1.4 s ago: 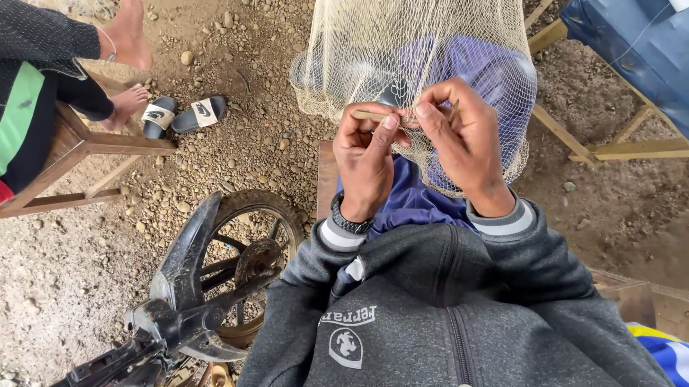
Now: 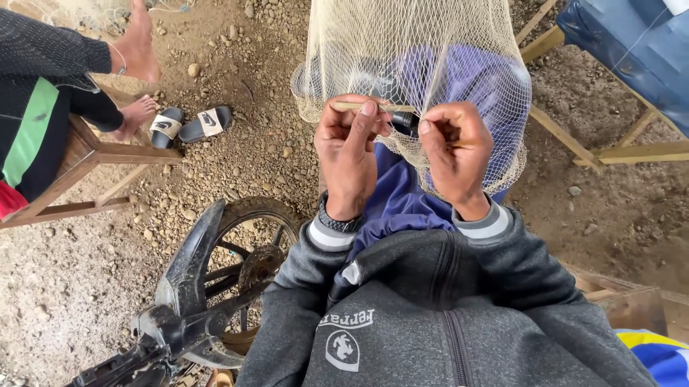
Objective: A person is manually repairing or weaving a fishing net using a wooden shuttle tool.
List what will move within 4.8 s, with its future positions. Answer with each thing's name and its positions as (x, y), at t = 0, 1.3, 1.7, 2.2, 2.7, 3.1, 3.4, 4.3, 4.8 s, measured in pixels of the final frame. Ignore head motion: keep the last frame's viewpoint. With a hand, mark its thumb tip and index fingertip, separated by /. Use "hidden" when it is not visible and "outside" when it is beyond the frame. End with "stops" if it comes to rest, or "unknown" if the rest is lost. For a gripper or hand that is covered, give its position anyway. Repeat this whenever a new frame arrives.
long wooden netting shuttle: (444, 127) (463, 145) (464, 142) hidden hidden hidden (459, 131) (464, 132) (467, 132)
short flat mesh gauge stick: (375, 106) (391, 118) (392, 125) (404, 131) (409, 144) (401, 128) stops
left hand: (370, 105)/(369, 101) (394, 120)/(392, 108) (392, 125)/(392, 119) (398, 144)/(404, 131) (399, 146)/(401, 138) (394, 127)/(387, 114) (403, 127)/(395, 116) (397, 120)/(393, 116) (395, 128)/(389, 120)
right hand: (427, 121)/(427, 122) (433, 124)/(422, 136) (434, 123)/(426, 129) (401, 179)/(389, 166) (386, 180)/(366, 166) (423, 160)/(409, 145) (422, 118)/(419, 113) (424, 119)/(427, 124) (437, 108)/(427, 111)

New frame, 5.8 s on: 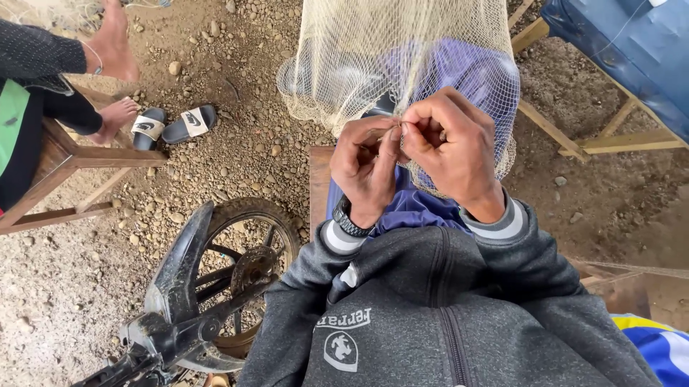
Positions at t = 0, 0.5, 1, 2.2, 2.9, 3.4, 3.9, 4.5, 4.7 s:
cream fishing net: (403, 73) (405, 71) (398, 72) (391, 72) (381, 73) (424, 86) (466, 69) (414, 57) (403, 60)
long wooden netting shuttle: hidden hidden (520, 174) (438, 32) (437, 93) (596, 61) outside (348, 254) (318, 252)
short flat mesh gauge stick: (388, 122) (389, 116) (390, 108) (427, 119) (415, 123) hidden hidden (451, 116) (440, 115)
left hand: (395, 130)/(389, 122) (394, 118)/(390, 110) (384, 111)/(386, 101) (404, 112)/(411, 110) (409, 130)/(414, 122) (570, 159)/(595, 162) (574, 118)/(597, 110) (430, 117)/(435, 109) (442, 127)/(430, 111)
right hand: (413, 117)/(412, 121) (417, 118)/(416, 122) (478, 149)/(481, 119) (454, 27)/(439, 18) (463, 70)/(465, 96) unknown

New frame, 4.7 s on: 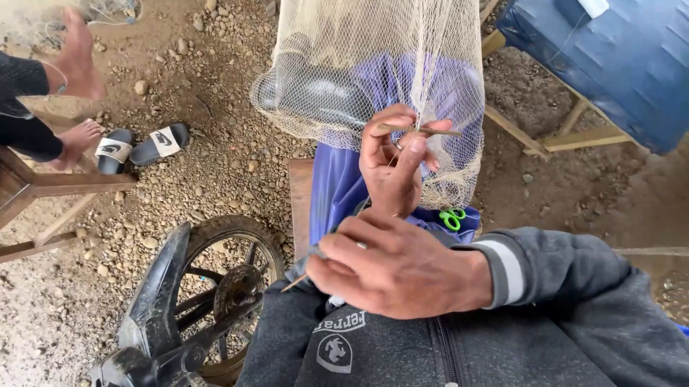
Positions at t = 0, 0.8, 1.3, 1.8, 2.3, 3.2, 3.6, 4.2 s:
cream fishing net: (379, 81) (380, 66) (392, 63) (396, 54) (387, 74) (385, 79) (376, 83) (377, 85)
long wooden netting shuttle: (310, 273) (309, 264) (303, 245) (304, 245) (291, 254) (262, 273) (263, 282) (298, 273)
short flat mesh gauge stick: (418, 130) (396, 95) (415, 94) (424, 88) (384, 111) (394, 135) (385, 140) (398, 140)
left hand: (420, 142)/(408, 127) (395, 107)/(397, 91) (393, 94)/(402, 89) (435, 94)/(425, 78) (384, 104)/(388, 94) (400, 138)/(395, 131) (391, 144)/(378, 136) (406, 144)/(389, 138)
right hand: (317, 259)/(319, 258) (316, 253)/(324, 256) (326, 227)/(322, 226) (332, 218)/(315, 229) (448, 190)/(438, 174) (276, 246)/(273, 248) (274, 261)/(280, 255) (324, 240)/(297, 252)

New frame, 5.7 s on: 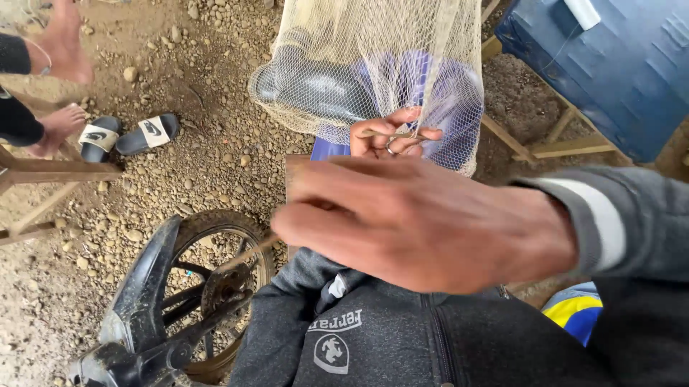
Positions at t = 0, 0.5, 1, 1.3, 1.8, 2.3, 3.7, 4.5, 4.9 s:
cream fishing net: (379, 75) (373, 74) (378, 82) (377, 83) (384, 81) (388, 79) (398, 79) (394, 85) (392, 83)
long wooden netting shuttle: (269, 242) (407, 93) (450, 115) (449, 117) (454, 120) (460, 121) (278, 253) (323, 246) (435, 131)
short flat mesh gauge stick: (396, 134) (395, 136) (405, 139) (406, 138) (409, 135) (411, 130) (403, 127) (390, 153) (396, 143)
left hand: (337, 162)/(392, 144) (394, 140)/(385, 137) (404, 142)/(397, 138) (406, 143)/(403, 138) (413, 139)/(409, 131) (412, 134)/(407, 125) (400, 131)/(395, 132) (390, 154)/(382, 152) (392, 146)/(386, 137)
right hand: (312, 221)/(312, 246) (414, 64)/(408, 70) (478, 94)/(479, 114) (481, 107)/(477, 112) (474, 121)/(472, 109) (484, 116)/(484, 120) (287, 228)/(297, 235) (299, 256)/(306, 258) (429, 111)/(446, 121)

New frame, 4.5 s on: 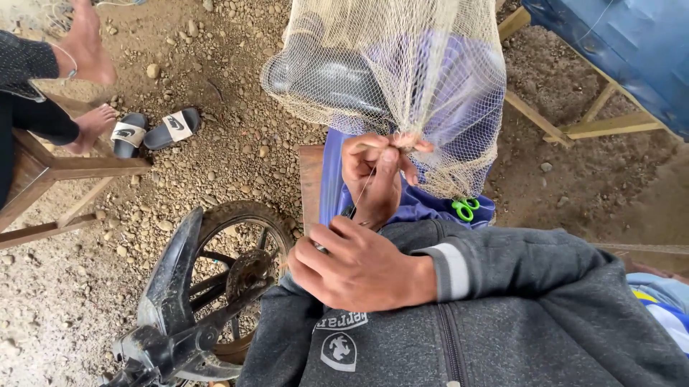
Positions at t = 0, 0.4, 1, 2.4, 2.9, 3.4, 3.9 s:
long wooden netting shuttle: (323, 247) (432, 127) (429, 123) (415, 131) (387, 142) (321, 242) (324, 273)
short flat mesh gauge stick: (392, 148) (397, 138) (390, 136) (390, 137) (370, 136) (383, 150) (389, 165)
left hand: (393, 149)/(384, 147) (393, 142)/(387, 133) (392, 143)/(388, 133) (391, 145)/(382, 131) (374, 150)/(370, 145) (381, 151)/(372, 150) (394, 166)/(380, 160)
right hand: (299, 258)/(307, 259) (425, 106)/(443, 116) (438, 109)/(451, 112) (424, 125)/(422, 116) (341, 147)/(362, 133) (293, 255)/(297, 263) (347, 261)/(317, 268)

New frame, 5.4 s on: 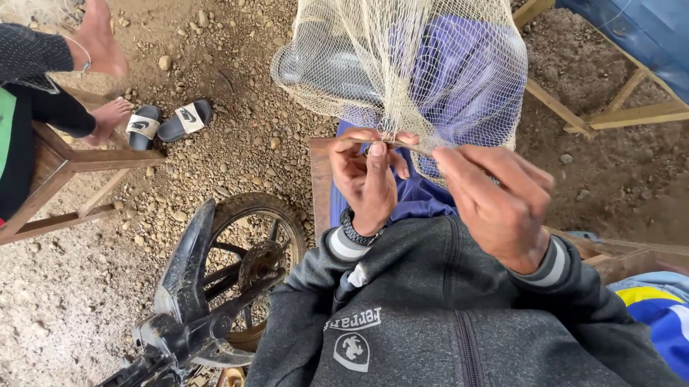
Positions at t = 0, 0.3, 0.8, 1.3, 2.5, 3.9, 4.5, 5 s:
cream fishing net: (407, 75) (404, 76) (404, 70) (402, 49) (399, 63) (400, 66) (403, 72) (411, 81)
long wooden netting shuttle: (433, 154) (420, 157) (393, 137) (367, 122) (471, 50) (452, 80) (502, 253) (461, 224)
short flat mesh gauge stick: (383, 141) (379, 140) (378, 132) hidden (376, 149) (379, 149) (383, 148) (395, 172)
left hand: (376, 148)/(368, 140) (378, 147)/(368, 138) (384, 146)/(376, 138) (367, 136)/(372, 134) (379, 151)/(374, 141) (381, 151)/(379, 143) (385, 151)/(378, 140) (394, 171)/(391, 166)
right hand: (439, 156)/(436, 153) (426, 162)/(425, 153) (402, 140)/(400, 123) (379, 123)/(366, 112) (421, 110)/(413, 112) (407, 148)/(406, 135) (487, 286)/(484, 283) (474, 225)/(448, 234)

